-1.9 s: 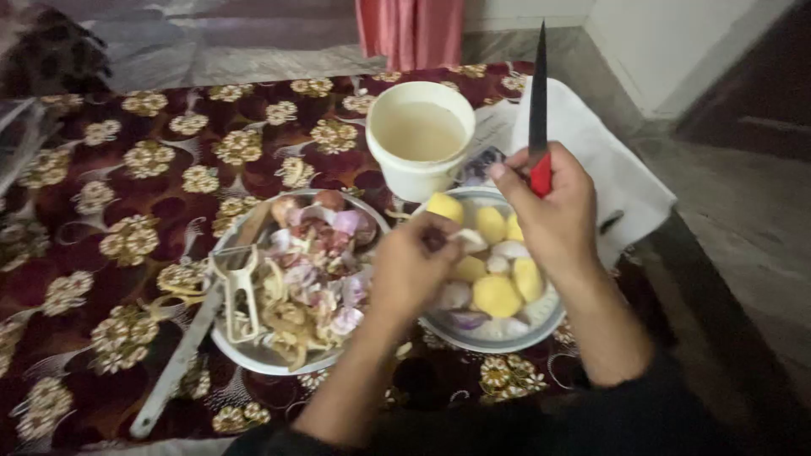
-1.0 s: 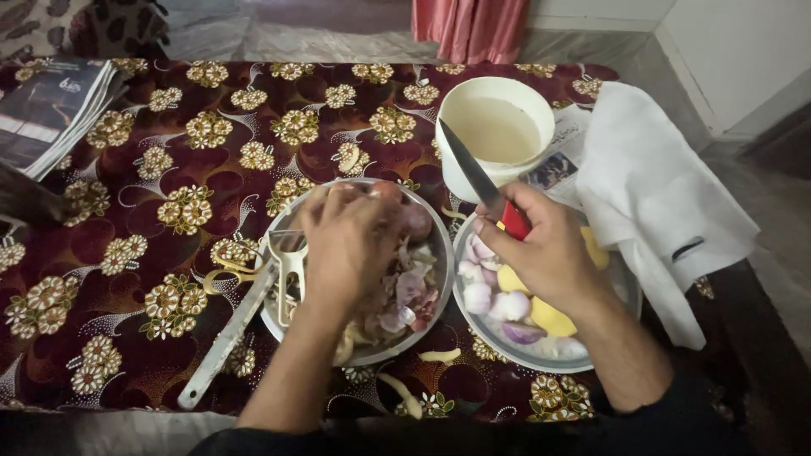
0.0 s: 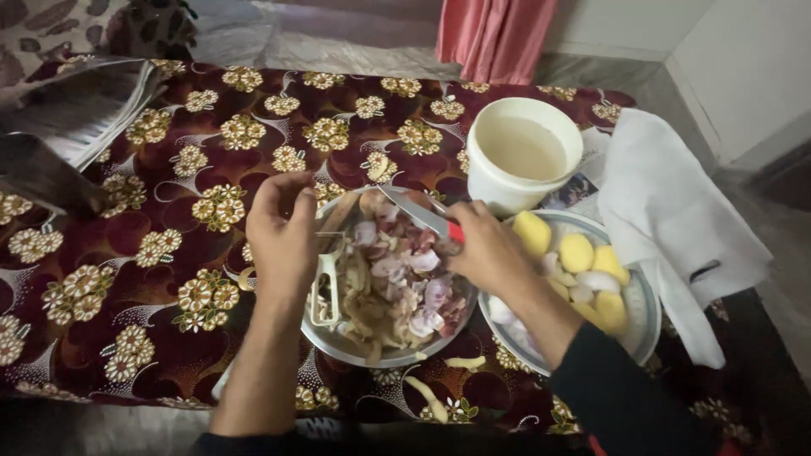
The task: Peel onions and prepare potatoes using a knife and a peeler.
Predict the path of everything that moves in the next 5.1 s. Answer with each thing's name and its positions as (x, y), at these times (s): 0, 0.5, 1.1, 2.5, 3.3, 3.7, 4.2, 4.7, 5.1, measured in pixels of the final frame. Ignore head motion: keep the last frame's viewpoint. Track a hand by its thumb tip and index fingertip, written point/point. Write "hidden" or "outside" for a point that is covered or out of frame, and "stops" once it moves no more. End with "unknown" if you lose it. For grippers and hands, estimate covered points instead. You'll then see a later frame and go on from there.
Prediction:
red-handled knife: (435, 222) (464, 193) (502, 204) (541, 232) (490, 241) (460, 248) (408, 271) (405, 247) (407, 247)
red onion: (427, 222) (393, 215) (390, 207) hidden (427, 205) (408, 250) (408, 275) (401, 264) (390, 244)
left hand: (308, 191)/(308, 180) (384, 204)/(392, 196) (400, 236)/(391, 181) (490, 167)/(494, 137) (401, 181)/(425, 184) (392, 223)/(430, 251) (410, 241)/(423, 274) (383, 230)/(414, 248) (364, 225)/(396, 239)
right hand: (450, 263)/(452, 217) (433, 238)/(451, 194) (454, 240)/(470, 197) (512, 248)/(513, 225) (494, 269)/(491, 257) (436, 285)/(454, 256) (412, 318)/(436, 265) (401, 295)/(422, 253) (416, 290)/(407, 265)

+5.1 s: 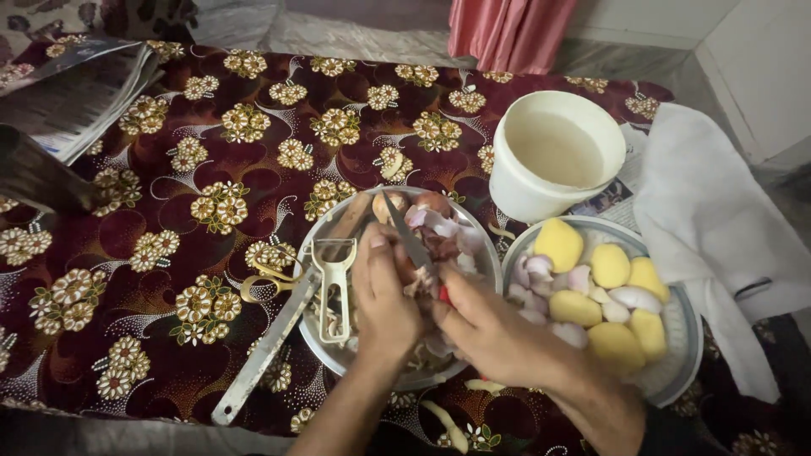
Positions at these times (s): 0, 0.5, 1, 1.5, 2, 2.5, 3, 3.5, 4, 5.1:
red-handled knife: (422, 260) (437, 263) (417, 268) (435, 260) (429, 258) (414, 267) (462, 250) (463, 258) (470, 240) (482, 237)
red onion: (408, 263) (420, 284) (415, 283) (423, 270) (422, 272) (391, 259) (366, 239) (398, 240) (380, 240) (391, 254)
left hand: (377, 237)/(410, 252) (405, 247)/(433, 276) (388, 244)/(414, 251) (397, 233)/(425, 257) (398, 243)/(416, 261) (368, 235)/(404, 249) (339, 211)/(389, 221) (364, 212)/(400, 209) (407, 236)/(389, 220) (370, 218)/(405, 225)
right hand: (432, 307)/(421, 278) (430, 316)/(446, 263) (419, 309)/(422, 279) (436, 297)/(429, 273) (436, 290)/(428, 281) (420, 298)/(418, 297) (441, 305)/(464, 272) (445, 299)/(458, 251) (455, 280)/(475, 250) (466, 267)/(480, 263)

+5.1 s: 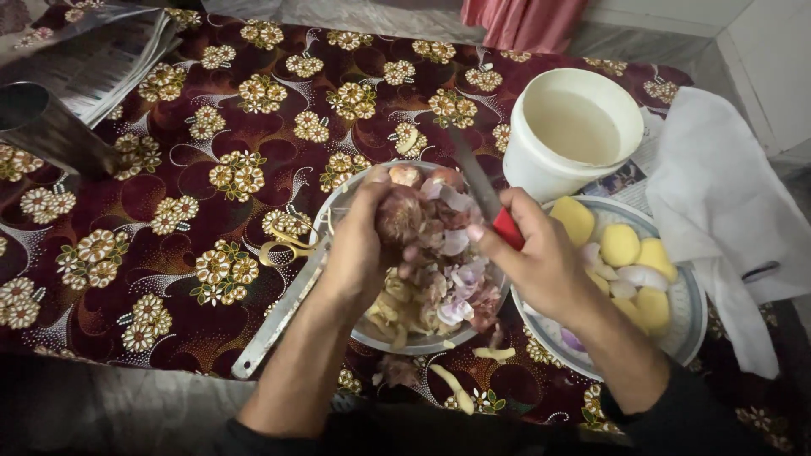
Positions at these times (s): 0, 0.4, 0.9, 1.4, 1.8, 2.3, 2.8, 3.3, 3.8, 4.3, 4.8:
red-handled knife: (489, 203) (466, 237) (446, 257) (448, 246) (440, 243) (418, 228) (431, 225) (429, 223) (425, 261) (458, 239) (473, 215)
red onion: (398, 215) (434, 253) (442, 278) (437, 269) (434, 258) (424, 246) (428, 241) (426, 240) (398, 223) (368, 205) (357, 201)
left hand: (378, 178)/(413, 188) (422, 204)/(466, 235) (443, 237)/(462, 240) (426, 226)/(461, 260) (410, 221)/(444, 238) (384, 221)/(408, 232) (410, 211)/(443, 221) (406, 217)/(438, 218) (366, 187)/(411, 196) (323, 162)/(377, 175) (304, 159)/(370, 169)
right hand: (471, 231)/(485, 229) (449, 283)/(460, 225) (443, 321)/(474, 247) (439, 297)/(463, 245) (439, 286)/(466, 262) (441, 273)/(440, 282) (450, 257)/(445, 285) (444, 262)/(447, 285) (431, 281)/(442, 255) (458, 257)/(481, 254) (456, 284)/(489, 224)

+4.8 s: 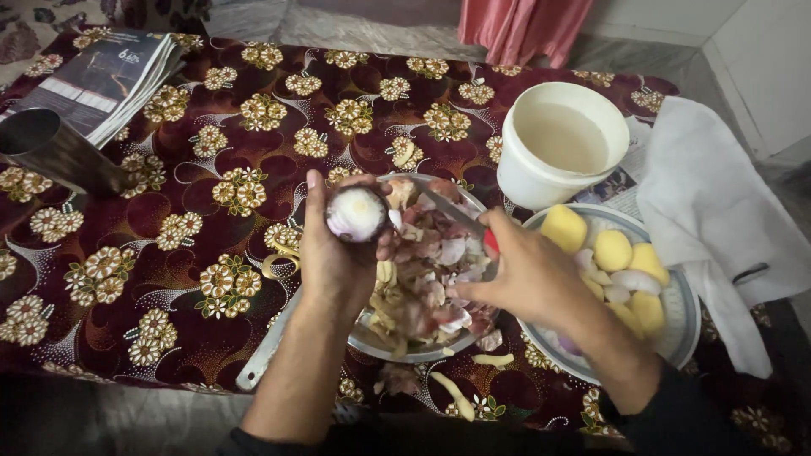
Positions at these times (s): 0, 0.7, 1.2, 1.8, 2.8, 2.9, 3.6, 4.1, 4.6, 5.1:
red-handled knife: (469, 224) (473, 226) (510, 211) (510, 215) (497, 224) (490, 239) (486, 229) (504, 224) (493, 221) (500, 223)
red onion: (356, 214) (439, 247) (464, 225) (462, 231) (469, 245) (461, 264) (462, 249) (458, 219) (468, 237) (471, 237)
left hand: (306, 176)/(368, 183) (408, 194)/(436, 200) (432, 238)/(441, 209) (444, 245)/(446, 217) (443, 257)/(451, 216) (442, 257)/(451, 228) (440, 255)/(439, 225) (430, 226)/(430, 206) (449, 256)/(446, 225) (436, 232)/(446, 221)
right hand: (454, 292)/(485, 233) (445, 262)/(442, 240) (476, 230)/(475, 216) (470, 238)/(476, 221) (487, 249)/(467, 235) (477, 267)/(464, 269) (458, 273)/(458, 229) (471, 244)/(476, 221) (464, 257)/(461, 222) (471, 257)/(461, 218)

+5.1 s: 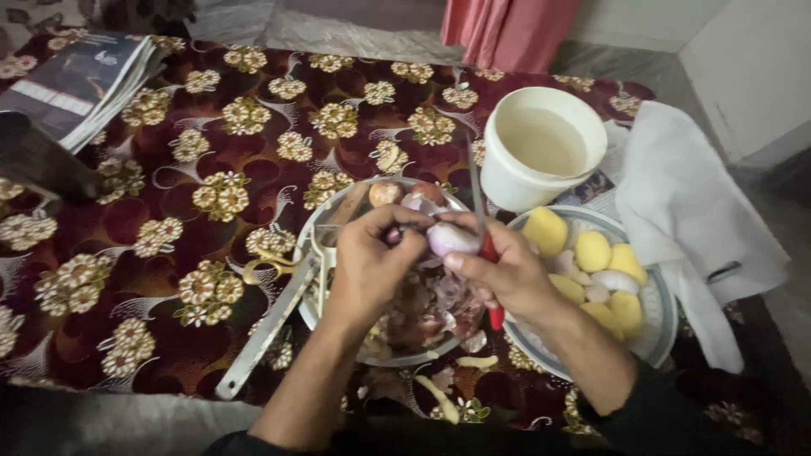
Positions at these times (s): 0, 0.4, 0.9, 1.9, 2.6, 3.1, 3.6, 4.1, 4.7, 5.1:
red-handled knife: (482, 225) (493, 228) (505, 217) (503, 211) (501, 220) (494, 231) (477, 235) (487, 229) (502, 211) (484, 208)
red onion: (452, 239) (460, 239) (455, 243) (450, 241) (456, 237) (462, 248) (454, 250) (448, 253) (448, 233) (400, 226)
left hand: (418, 235)/(428, 223) (404, 217)/(405, 186) (444, 265)/(440, 233) (443, 267)/(441, 222) (427, 248)/(436, 223) (443, 267)/(438, 230) (384, 217)/(390, 199) (447, 237)/(451, 223) (424, 214)/(445, 210) (380, 204)/(425, 204)
right hand: (453, 259)/(443, 221) (476, 260)/(455, 220) (464, 262)/(458, 226) (454, 269)/(467, 210) (475, 254)/(454, 219) (463, 269)/(456, 225) (472, 275)/(450, 225) (450, 281)/(455, 224) (457, 262)/(471, 217) (486, 233)/(472, 218)

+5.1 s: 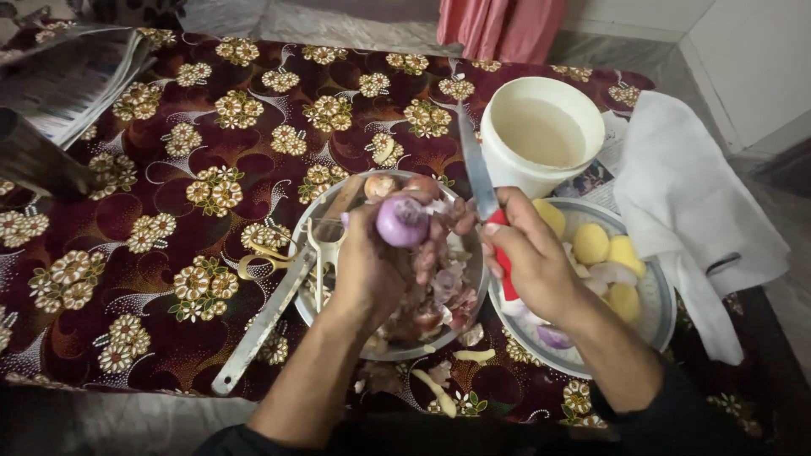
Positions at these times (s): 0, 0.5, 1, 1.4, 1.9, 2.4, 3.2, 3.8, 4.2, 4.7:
red-handled knife: (487, 203) (455, 239) (441, 258) (441, 255) (436, 252) (462, 233) (460, 227) (452, 235) (450, 242) (441, 261)
red onion: (402, 220) (418, 246) (431, 269) (423, 266) (418, 250) (414, 240) (430, 247) (430, 249) (434, 256) (434, 255)
left hand: (382, 199)/(427, 198) (397, 197)/(450, 228) (429, 234)/(454, 252) (418, 226)/(449, 234) (388, 223)/(425, 233) (374, 202)/(413, 209) (410, 203)/(451, 203) (404, 207)/(443, 189) (412, 222)/(451, 228) (422, 230)/(445, 249)
right hand: (489, 228)/(474, 212) (446, 266)/(467, 233) (428, 301)/(458, 254) (431, 286)/(456, 253) (432, 277)/(447, 262) (436, 262)/(448, 244) (424, 290)/(460, 248) (430, 287)/(460, 240) (432, 281)/(468, 252) (424, 280)/(455, 258)

